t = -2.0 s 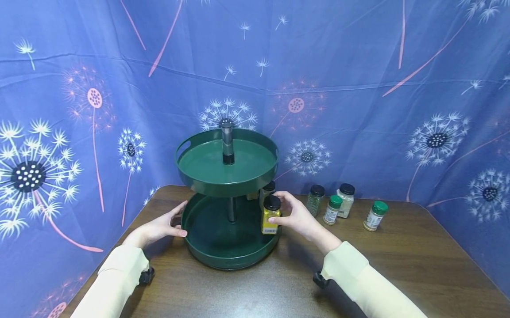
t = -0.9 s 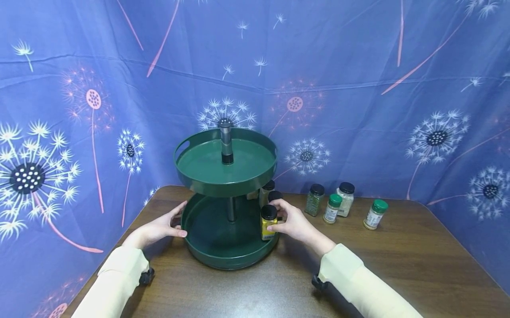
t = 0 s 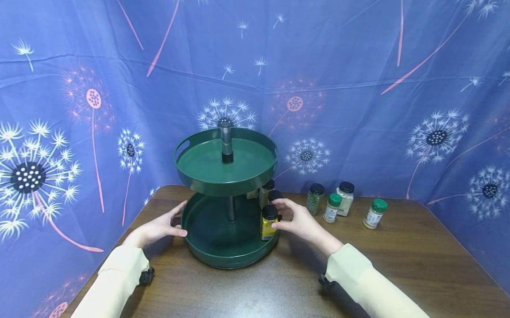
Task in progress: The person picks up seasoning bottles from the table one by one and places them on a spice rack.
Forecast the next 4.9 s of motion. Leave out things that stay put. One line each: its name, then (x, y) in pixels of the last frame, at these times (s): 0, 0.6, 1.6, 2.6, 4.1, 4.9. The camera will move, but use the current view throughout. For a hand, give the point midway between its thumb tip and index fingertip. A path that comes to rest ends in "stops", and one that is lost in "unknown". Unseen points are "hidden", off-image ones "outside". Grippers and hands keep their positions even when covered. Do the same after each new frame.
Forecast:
yellow spice jar with black cap: (269, 223) (272, 213) stops
right hand: (277, 216) (292, 214) (281, 231) (282, 225) (283, 215) (283, 227)

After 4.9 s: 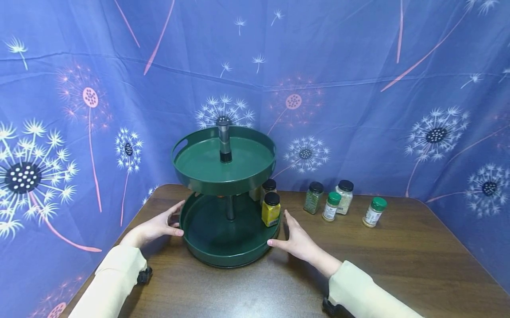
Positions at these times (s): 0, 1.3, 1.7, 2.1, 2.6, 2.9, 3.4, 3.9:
right hand: (282, 226) (278, 228) (280, 225) (281, 222) (283, 217) (284, 216) (285, 217) (279, 223)

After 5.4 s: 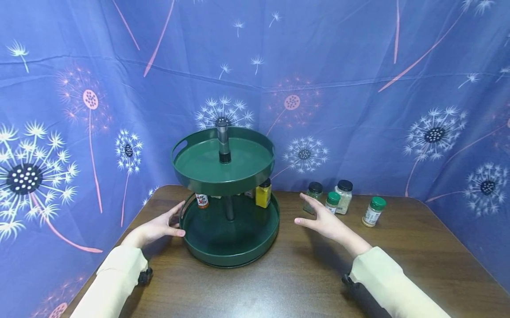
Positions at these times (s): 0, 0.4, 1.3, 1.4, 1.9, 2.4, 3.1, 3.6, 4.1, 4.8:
green-capped seasoning bottle with white label: (374, 212) (374, 212) (374, 212) (374, 212) (374, 212) (374, 212) (371, 212) (371, 212) (372, 209) (368, 194)
right hand: (304, 207) (328, 195) (382, 179) (385, 180) (390, 189) (382, 199) (380, 204) (379, 203) (380, 200) (376, 185)

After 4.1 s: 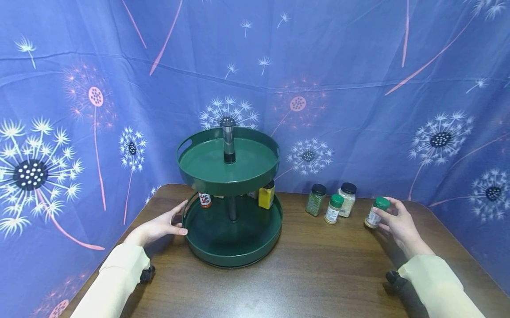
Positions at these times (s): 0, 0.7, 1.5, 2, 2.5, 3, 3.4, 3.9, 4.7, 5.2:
green-capped seasoning bottle with white label: (377, 213) (374, 198) (347, 180) (330, 179) (311, 179) (290, 185) (282, 191) (277, 197) (276, 205) (276, 206)
right hand: (384, 203) (381, 189) (353, 170) (335, 168) (315, 169) (293, 177) (285, 183) (280, 190) (279, 198) (280, 199)

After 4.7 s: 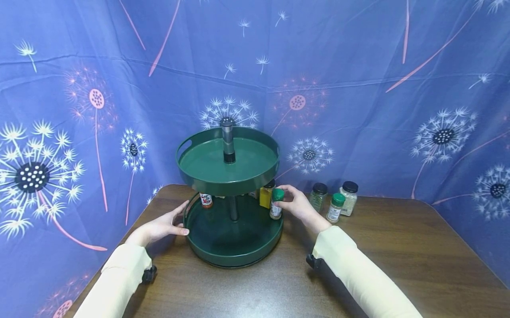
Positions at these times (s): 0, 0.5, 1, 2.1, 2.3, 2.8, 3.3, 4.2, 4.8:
right hand: (280, 198) (280, 199) (286, 194) (315, 185) (322, 186) (337, 187) (345, 191) (343, 198) (341, 201)

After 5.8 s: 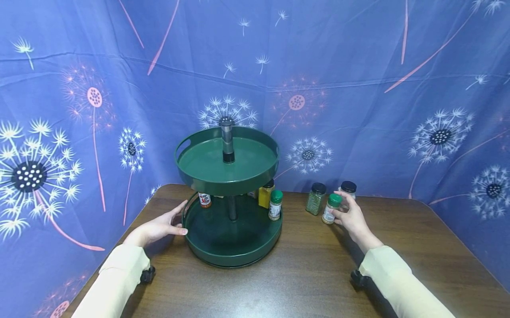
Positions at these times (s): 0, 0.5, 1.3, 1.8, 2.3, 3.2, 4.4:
green-capped seasoning bottle with white label: (331, 208) (333, 204) (329, 188) (319, 183) (305, 183) (287, 192) (276, 208)
right hand: (340, 202) (340, 196) (336, 180) (325, 174) (310, 174) (292, 183) (280, 201)

